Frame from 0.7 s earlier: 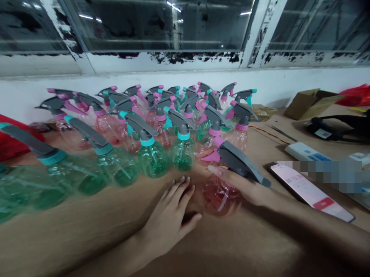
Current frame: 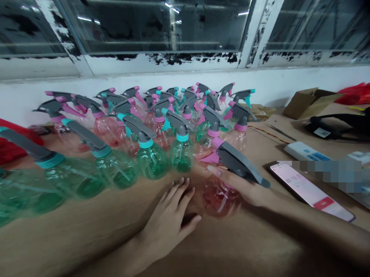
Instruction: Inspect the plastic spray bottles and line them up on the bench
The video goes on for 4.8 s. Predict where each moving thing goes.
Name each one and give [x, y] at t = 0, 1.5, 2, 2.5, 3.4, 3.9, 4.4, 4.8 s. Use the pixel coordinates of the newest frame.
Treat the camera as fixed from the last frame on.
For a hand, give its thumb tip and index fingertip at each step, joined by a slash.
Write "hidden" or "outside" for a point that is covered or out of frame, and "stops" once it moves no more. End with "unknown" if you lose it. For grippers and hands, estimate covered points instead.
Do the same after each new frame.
right hand: [211, 170]/[200, 158] [212, 171]/[202, 165] [213, 171]/[205, 171] [212, 172]/[203, 164] [214, 172]/[206, 173] [213, 172]/[205, 170] [216, 171]/[212, 171] [213, 170]/[206, 170]

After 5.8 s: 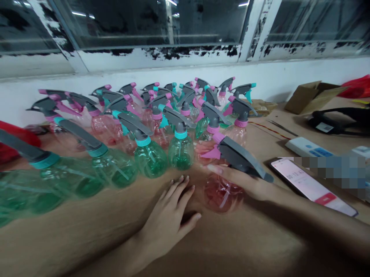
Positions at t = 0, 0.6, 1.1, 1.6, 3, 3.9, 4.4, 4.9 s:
right hand: [212, 170]/[204, 163] [210, 170]/[203, 165] [211, 170]/[200, 156] [212, 170]/[203, 165] [214, 167]/[208, 155] [215, 167]/[209, 158] [215, 168]/[209, 159] [214, 166]/[205, 160]

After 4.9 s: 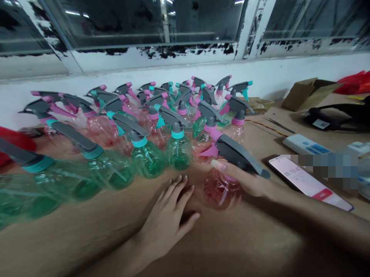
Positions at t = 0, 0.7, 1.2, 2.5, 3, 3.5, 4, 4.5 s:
pink spray bottle with grey trigger head: [225, 176] [225, 175] [224, 175] [298, 134] [257, 124] stops
left hand: [196, 214]/[193, 189] [196, 214]/[193, 190] [195, 213]/[193, 190] [237, 202]/[232, 184] [238, 202]/[235, 184] stops

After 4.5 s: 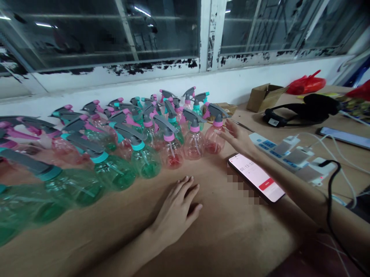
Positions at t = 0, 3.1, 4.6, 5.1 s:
green spray bottle with grey trigger head: hidden outside [139, 212] [130, 208]
left hand: [199, 204]/[199, 188] outside [157, 254]/[136, 202] [147, 249]/[142, 205]
right hand: [218, 133]/[223, 120] outside [110, 205]/[107, 193] [122, 194]/[114, 183]

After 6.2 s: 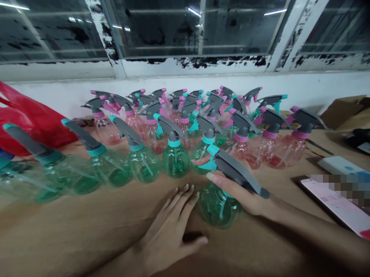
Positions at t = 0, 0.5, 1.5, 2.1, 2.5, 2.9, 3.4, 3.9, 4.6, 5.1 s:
right hand: [210, 178]/[201, 168] [208, 180]/[200, 163] [208, 182]/[207, 176] [209, 181]/[203, 166] [209, 183]/[202, 167] [210, 182]/[204, 167] [210, 175]/[213, 184] [210, 181]/[203, 163] stops

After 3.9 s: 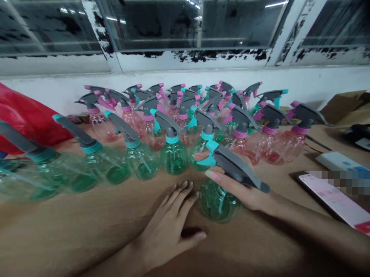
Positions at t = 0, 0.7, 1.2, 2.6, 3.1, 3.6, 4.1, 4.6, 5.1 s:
green spray bottle with grey trigger head: [222, 189] [222, 189] [222, 189] [221, 187] [222, 187] [222, 187] [221, 194] [219, 197] [187, 214]
right hand: [208, 178]/[201, 159] [207, 176]/[200, 159] [208, 176]/[200, 161] [208, 173]/[202, 160] [209, 173]/[203, 160] [209, 172]/[206, 167] [205, 178]/[208, 177] [205, 181]/[198, 168] [163, 206]/[162, 185]

